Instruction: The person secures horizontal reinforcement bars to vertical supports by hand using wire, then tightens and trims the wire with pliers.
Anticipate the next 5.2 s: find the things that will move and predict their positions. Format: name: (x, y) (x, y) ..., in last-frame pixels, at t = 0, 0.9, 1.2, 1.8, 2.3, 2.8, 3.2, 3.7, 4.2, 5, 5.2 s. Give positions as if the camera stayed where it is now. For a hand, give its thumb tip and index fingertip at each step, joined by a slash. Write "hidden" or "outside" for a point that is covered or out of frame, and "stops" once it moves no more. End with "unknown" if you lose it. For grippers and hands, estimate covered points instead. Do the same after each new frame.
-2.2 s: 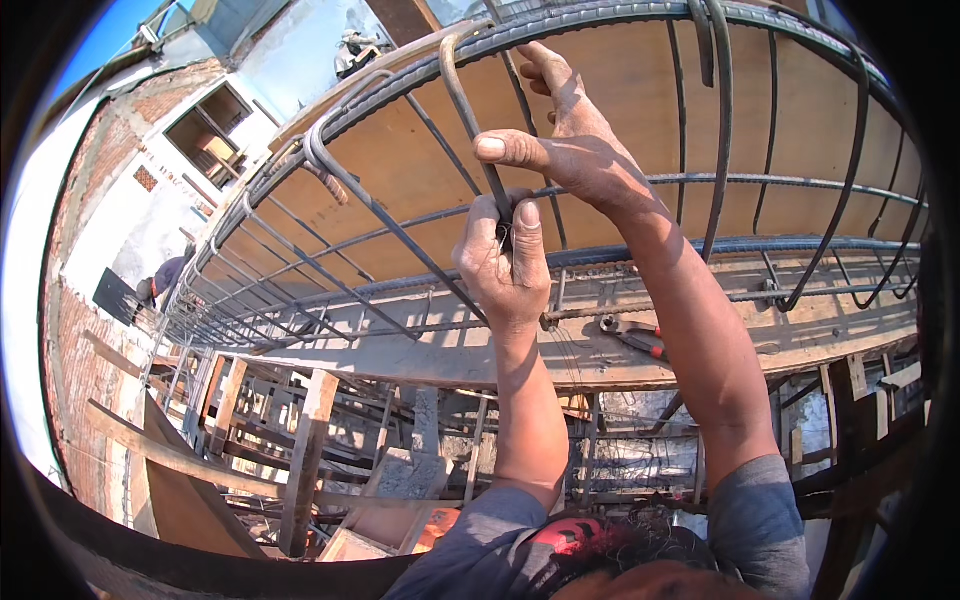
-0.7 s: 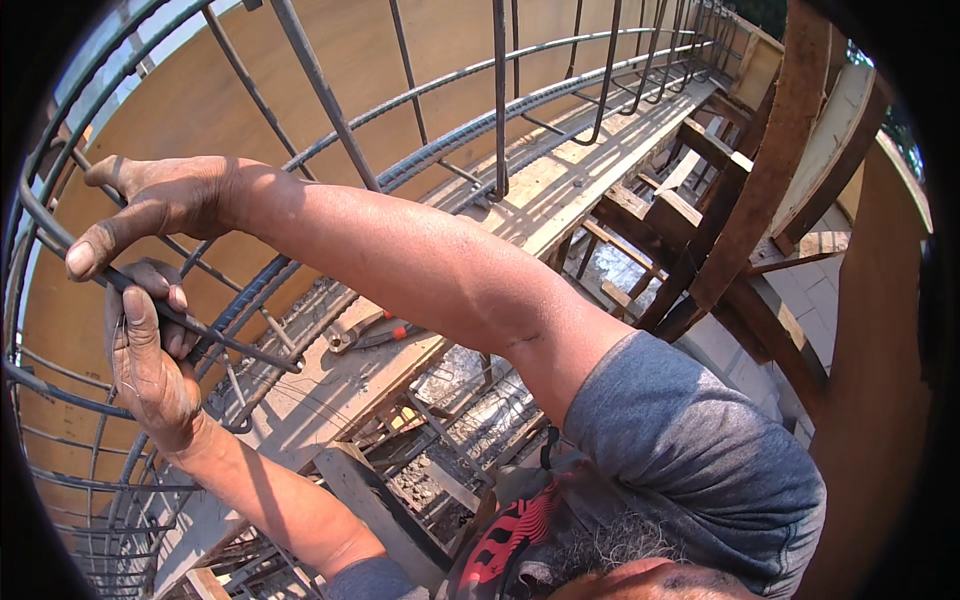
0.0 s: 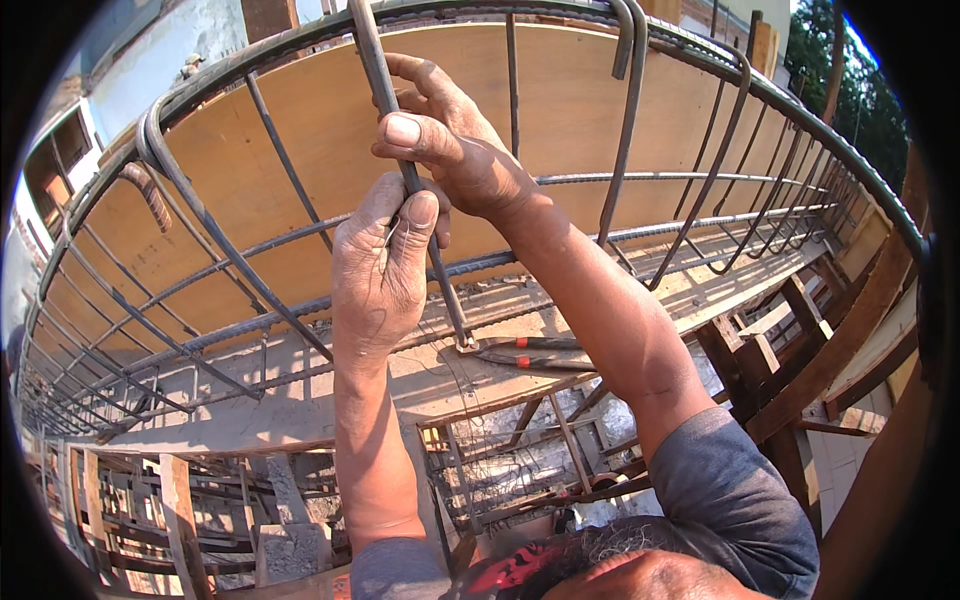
thin tie wire: (390, 240) (362, 249) (289, 300) (374, 320) (431, 332) (378, 322) (446, 344) (426, 385) (609, 398) (696, 396) (670, 408)
rectangular steel stirrup: (413, 180) (446, 172) (402, 189) stops
left hand: (426, 191)/(444, 212) (378, 191)/(401, 195) (286, 202)/(346, 232) unknown
right hand: (379, 130)/(385, 71) (425, 143)/(424, 74) (517, 358)/(479, 222) (605, 443)/(549, 369) (648, 442)/(624, 365) (635, 357)/(615, 242) (518, 428)/(508, 346) (609, 453)/(598, 456) (629, 486)/(623, 471) (679, 406)/(698, 370) (681, 430)/(680, 392)

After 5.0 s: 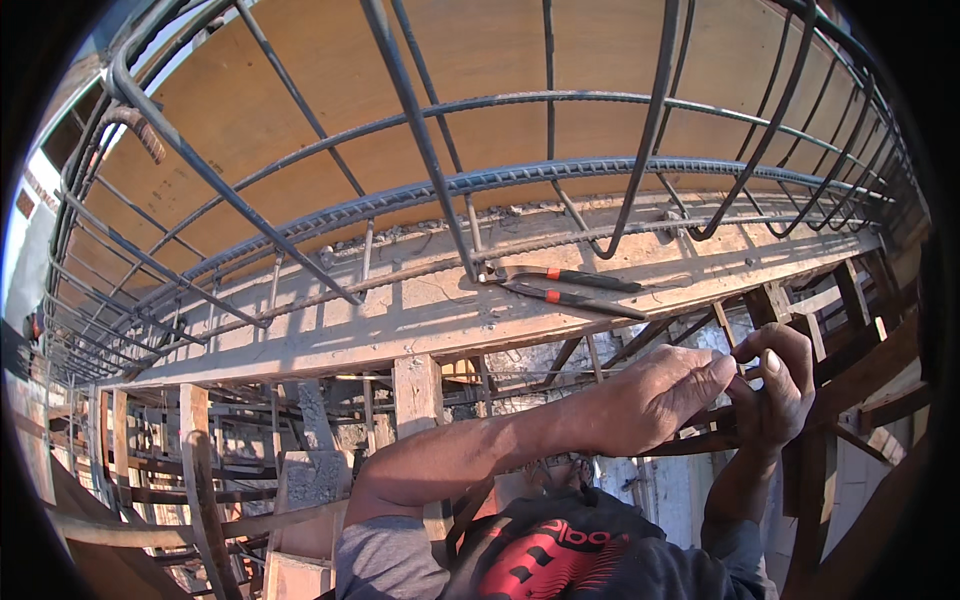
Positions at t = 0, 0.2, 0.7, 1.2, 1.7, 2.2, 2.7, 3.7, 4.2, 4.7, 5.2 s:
thin tie wire: (741, 372) (709, 380) (698, 400) (705, 396) (746, 386) (700, 379) (669, 387) (660, 365) (662, 367) (665, 367) (661, 379)
left hand: (726, 366)/(718, 401) (703, 366)/(699, 399) (691, 410)/(689, 431) (708, 400)/(709, 411) (746, 377)/(750, 348) (700, 371)/(707, 358) (663, 350)/(681, 345) (651, 368)/(650, 370) (655, 374)/(653, 380) (656, 377)/(657, 374) (655, 405)/(657, 400)
right hand: (719, 379)/(748, 340) (716, 407)/(723, 362) (718, 432)/(709, 404) (672, 454)/(674, 381) (744, 419)/(733, 400) (692, 399)/(680, 392) (668, 412)/(656, 399) (667, 376)/(672, 368) (678, 352)/(673, 353) (673, 392)/(669, 342) (686, 368)/(676, 348)

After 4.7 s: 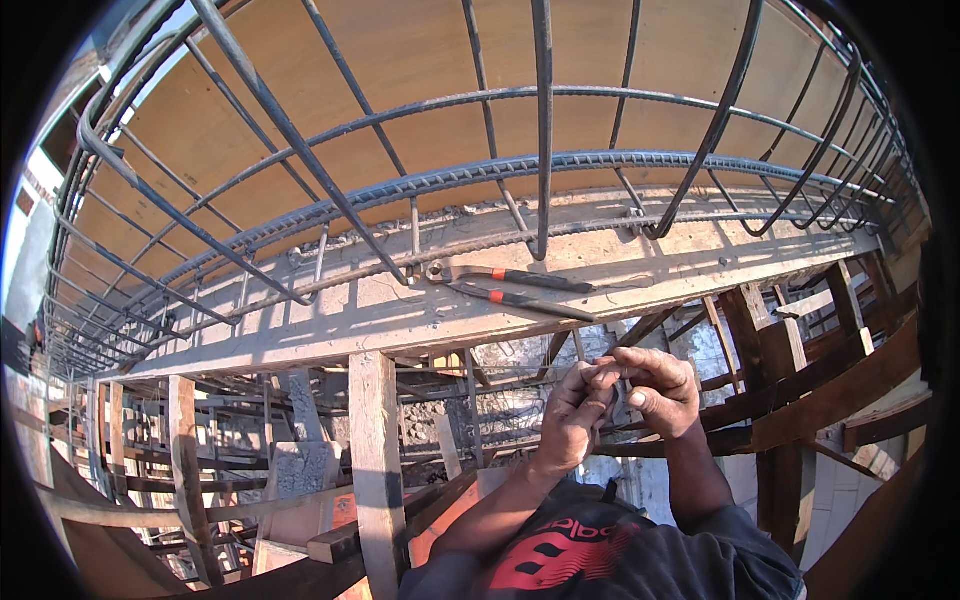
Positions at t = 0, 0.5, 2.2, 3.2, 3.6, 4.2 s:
thin tie wire: (615, 372) (609, 385) (662, 267) (640, 267) (597, 244) (507, 145)
rectangular steel stirrup: (545, 97) (545, 97) (487, 89) (500, 89) (505, 96) (507, 102)
long ribbed rebar: (540, 163) (540, 163) (540, 163) (528, 147) (521, 162) (527, 163)
left hand: (607, 381)/(609, 378) (605, 410)/(607, 405) unknown
right hand: (620, 398)/(617, 346) (634, 375)/(624, 353) (689, 346)/(676, 323) (653, 319)/(639, 305) (634, 308)/(620, 295) (581, 204)/(552, 195)

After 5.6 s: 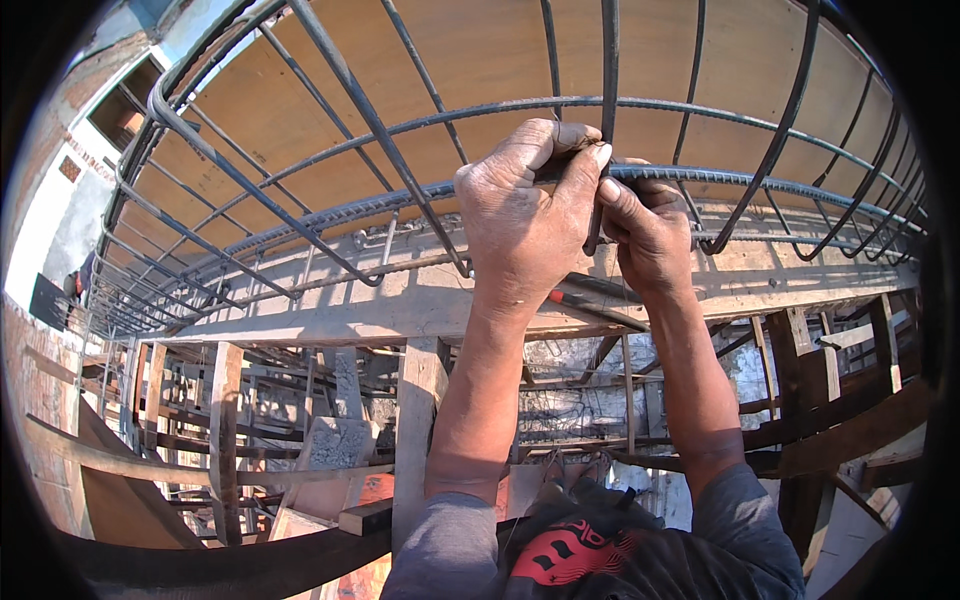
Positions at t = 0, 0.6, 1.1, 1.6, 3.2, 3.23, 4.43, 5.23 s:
thin tie wire: (603, 162) (624, 120) (573, 143) (598, 175) (623, 165) (623, 168) (632, 155) (611, 141)
rectangular steel stirrup: (609, 97) (581, 87) (580, 104) (586, 100) (600, 54) stops
long ribbed rebar: (612, 169) (592, 166) (580, 170) (592, 167) (603, 132) (603, 135) (595, 142) (605, 137)
left hand: (597, 153)/(589, 142) (619, 132)/(584, 65) (597, 126)/(575, 112) (595, 169)/(587, 162) (408, 140)/(508, 102) (409, 141)/(509, 104) (427, 125)/(542, 79) (573, 112)/(576, 95)
right hand: (604, 189)/(597, 173) (588, 179)/(579, 178) (587, 179)/(581, 178) (593, 179)/(584, 181) (651, 208)/(645, 191) (649, 215)/(644, 198) (636, 173)/(648, 181) (618, 159)/(632, 165)

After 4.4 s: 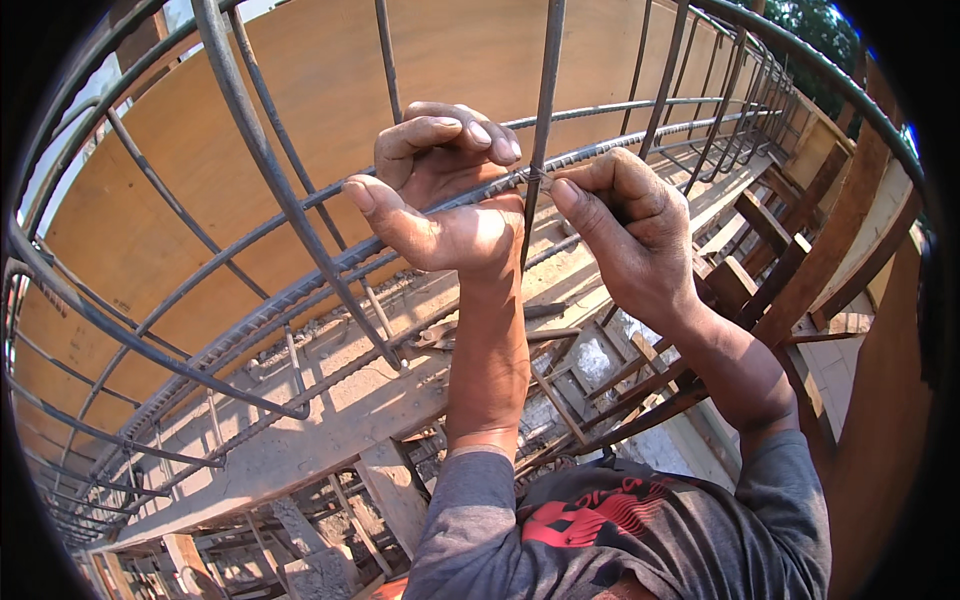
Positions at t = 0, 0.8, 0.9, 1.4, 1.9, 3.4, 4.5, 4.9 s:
pliers with black and orange handles: (540, 322) (540, 322) (540, 322) (540, 322) (540, 322) (647, 326) (658, 210) (647, 240)
thin tie wire: (540, 178) (524, 171) (531, 170) (531, 168) (542, 169) (573, 207) (552, 196) (538, 212)
left hand: (329, 206)/(458, 123) (477, 152)/(468, 135) (485, 147)/(477, 141) (479, 140)/(470, 141) (481, 135)/(468, 130) (500, 156)/(477, 120) (487, 149)/(465, 115) (482, 147)/(458, 114)
right hand: (559, 194)/(568, 198) (544, 186)/(559, 187) (551, 193)/(563, 183) (563, 219)/(545, 170) (577, 219)/(579, 197) (672, 400)/(667, 382) (730, 259)/(695, 207) (697, 317)/(693, 256)

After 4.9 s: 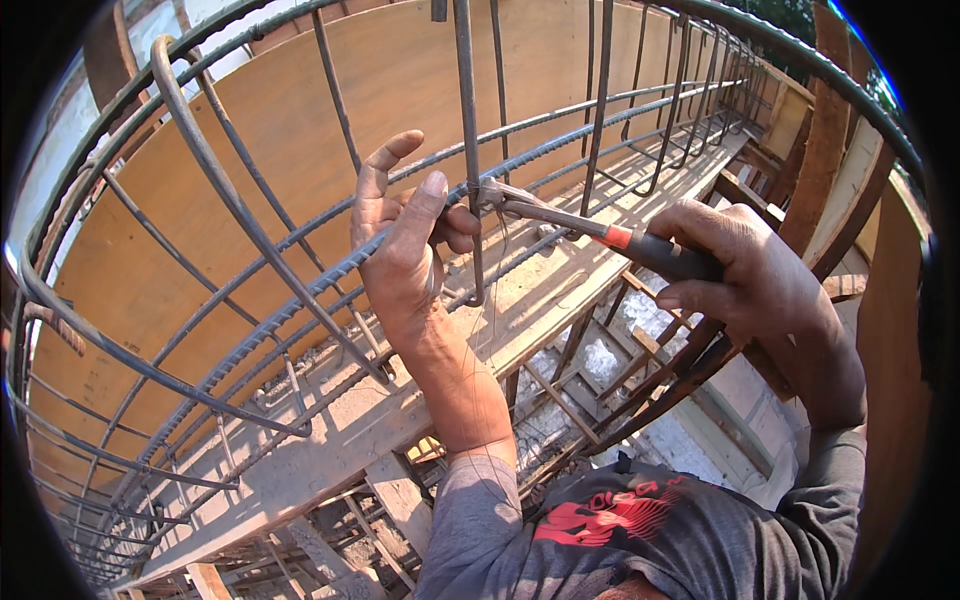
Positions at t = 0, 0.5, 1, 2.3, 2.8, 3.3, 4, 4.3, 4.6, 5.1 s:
pliers with black and orange handles: (603, 234) (532, 261) (579, 263) (603, 229) (594, 251) (603, 253) (600, 247) (596, 217) (597, 217) (587, 225)
thin tie wire: (495, 222) (470, 274) (489, 194) (508, 234) (514, 244) (508, 196) (492, 193) (488, 191) (491, 190) (480, 190)
left hand: (436, 170)/(416, 142) (449, 168)/(440, 144) (440, 172)/(427, 153) (441, 169)/(431, 149) (447, 173)/(435, 154) (453, 169)/(442, 151) (447, 169)/(440, 151) (438, 172)/(435, 155) (437, 179)/(433, 163) (517, 227)/(514, 170)
right hand: (664, 301)/(652, 243) (524, 306)/(532, 278) (614, 338)/(589, 271) (687, 279)/(667, 262) (642, 290)/(637, 278) (688, 326)/(636, 310) (669, 325)/(654, 286) (673, 254)/(669, 184) (685, 251)/(680, 181) (644, 273)/(648, 215)

